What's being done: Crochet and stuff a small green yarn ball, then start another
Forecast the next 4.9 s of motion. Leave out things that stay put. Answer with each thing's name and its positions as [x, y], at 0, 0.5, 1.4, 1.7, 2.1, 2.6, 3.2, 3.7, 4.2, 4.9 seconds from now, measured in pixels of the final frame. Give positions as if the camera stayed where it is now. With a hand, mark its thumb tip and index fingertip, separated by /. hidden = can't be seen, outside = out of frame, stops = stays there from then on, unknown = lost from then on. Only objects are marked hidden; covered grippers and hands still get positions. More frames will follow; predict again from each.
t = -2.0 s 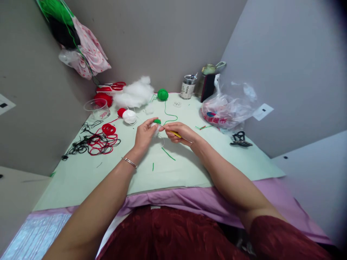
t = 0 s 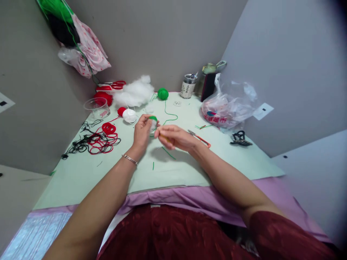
small green crocheted piece: [153, 118] [153, 118] [160, 123] [161, 123] [163, 123] [164, 122] [164, 122] [160, 125] [164, 122] [159, 124]
small wad of white stuffing: [153, 128] [151, 127] [159, 130] [160, 132] [162, 131] [164, 130] [164, 129] [160, 131] [163, 129] [160, 130]
left hand: [155, 119]/[155, 119] [153, 117]/[153, 119] [159, 124]/[159, 126] [160, 124]/[157, 123] [162, 124]/[158, 124] [166, 125]/[158, 124] [167, 123]/[160, 124] [163, 125]/[156, 126] [167, 123]/[159, 123] [160, 125]/[157, 124]
right hand: [159, 133]/[157, 139] [166, 134]/[168, 135] [163, 119]/[167, 125] [159, 125]/[167, 134] [163, 126]/[168, 130] [166, 125]/[169, 130] [164, 125]/[169, 130] [161, 128]/[166, 132] [165, 126]/[170, 130] [163, 129]/[166, 132]

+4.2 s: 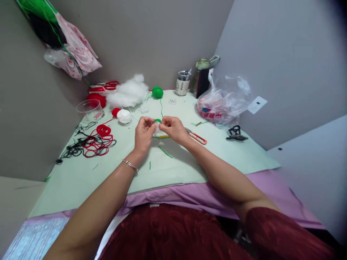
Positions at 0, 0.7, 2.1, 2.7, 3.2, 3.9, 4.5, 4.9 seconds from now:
left hand: [160, 122]/[152, 122] [154, 124]/[151, 123] [160, 123]/[156, 122] [158, 124]/[151, 124] [156, 124]/[150, 124] [161, 123]/[153, 124] [154, 125]/[147, 125] [155, 122]/[148, 123]
right hand: [159, 125]/[164, 129] [157, 128]/[160, 131] [159, 123]/[164, 128] [157, 126]/[161, 131] [157, 129]/[160, 132] [159, 124]/[163, 128] [154, 130]/[157, 132] [160, 120]/[165, 122]

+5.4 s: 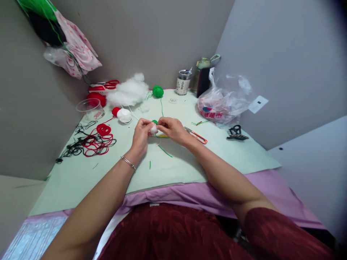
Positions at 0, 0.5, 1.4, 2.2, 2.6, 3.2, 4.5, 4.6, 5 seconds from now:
small green crocheted piece: [155, 122] [157, 122] [155, 122] [156, 123] [154, 125] [158, 120] [132, 112] [132, 112] [139, 116]
small wad of white stuffing: [153, 129] [158, 130] [154, 129] [155, 130] [152, 133] [158, 126] [132, 118] [131, 119] [137, 121]
yellow crochet hook: [163, 136] [163, 136] [163, 136] [163, 136] [163, 136] [163, 136] [166, 133] [167, 125] [167, 133]
left hand: [155, 123]/[150, 124] [161, 124]/[153, 125] [156, 123]/[149, 125] [158, 123]/[150, 125] [156, 124]/[149, 125] [159, 122]/[151, 123] [134, 111]/[130, 113] [134, 111]/[130, 112] [140, 114]/[139, 113]
right hand: [157, 127]/[161, 130] [160, 123]/[163, 127] [157, 127]/[161, 127] [158, 126]/[161, 129] [154, 129]/[156, 133] [159, 123]/[163, 127] [171, 135]/[165, 135] [172, 131]/[166, 130] [169, 135]/[167, 139]

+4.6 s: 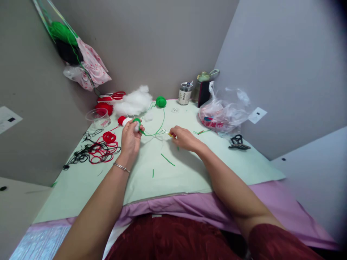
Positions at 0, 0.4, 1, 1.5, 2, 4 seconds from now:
small green crocheted piece: [137, 121] [144, 125] [149, 127] [155, 130] [155, 131] [161, 127]
small wad of white stuffing: [137, 128] [141, 130] [147, 132] hidden hidden [160, 135]
yellow crochet hook: [170, 134] [170, 142] [178, 139] [174, 141] [172, 141] [167, 129]
left hand: [140, 121]/[136, 122] [145, 124]/[144, 123] [152, 127]/[152, 123] [158, 130]/[158, 126] [159, 130]/[160, 129] [164, 130]/[164, 124]
right hand: [175, 140]/[169, 139] [172, 144]/[170, 147] [167, 136]/[165, 140] [163, 135]/[161, 140] [161, 134]/[161, 140] [160, 129]/[157, 125]

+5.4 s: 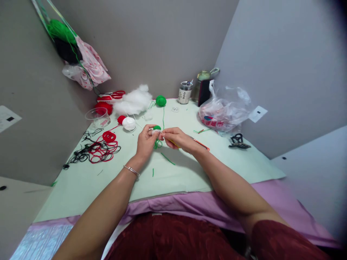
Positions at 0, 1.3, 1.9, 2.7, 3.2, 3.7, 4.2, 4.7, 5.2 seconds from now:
small green crocheted piece: [157, 129] [150, 126] [152, 126] [161, 130] [159, 131] [162, 130] [158, 132] [164, 131] [157, 132]
small wad of white stuffing: [155, 134] [148, 131] [151, 132] [159, 135] [157, 137] [162, 137] [157, 138] [162, 132] [160, 133]
left hand: [160, 131]/[158, 128] [150, 125]/[151, 128] [154, 127]/[153, 130] [160, 131]/[163, 128] [161, 132]/[158, 131] [165, 131]/[161, 130] [162, 132]/[157, 132] [166, 130]/[168, 130] [163, 132]/[161, 130]
right hand: [161, 135]/[161, 141] [170, 132]/[168, 135] [160, 130]/[163, 138] [161, 134]/[166, 139] [162, 137]/[164, 139] [163, 132]/[167, 136] [161, 140]/[163, 139] [164, 131]/[168, 133] [161, 137]/[160, 139]

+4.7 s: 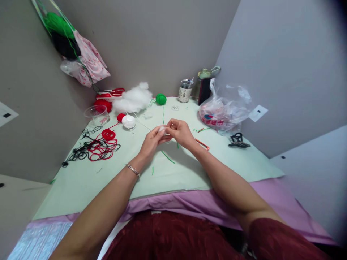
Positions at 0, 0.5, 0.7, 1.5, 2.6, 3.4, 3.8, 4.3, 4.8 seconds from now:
small green crocheted piece: [164, 129] [158, 130] [157, 129] [160, 129] [159, 130] [161, 130] [162, 129] [160, 130] [158, 130]
left hand: [166, 128]/[168, 128] [163, 130]/[161, 128] [160, 130]/[159, 127] [160, 132]/[161, 129] [161, 131]/[153, 131] [164, 134]/[157, 132] [164, 129]/[158, 130] stops
right hand: [164, 129]/[168, 131] [162, 135]/[160, 137] [159, 136]/[158, 138] [162, 133]/[163, 134] [160, 133]/[161, 137] [162, 132]/[165, 138] [163, 130]/[168, 136] [162, 133]/[166, 137] [162, 134]/[165, 137]

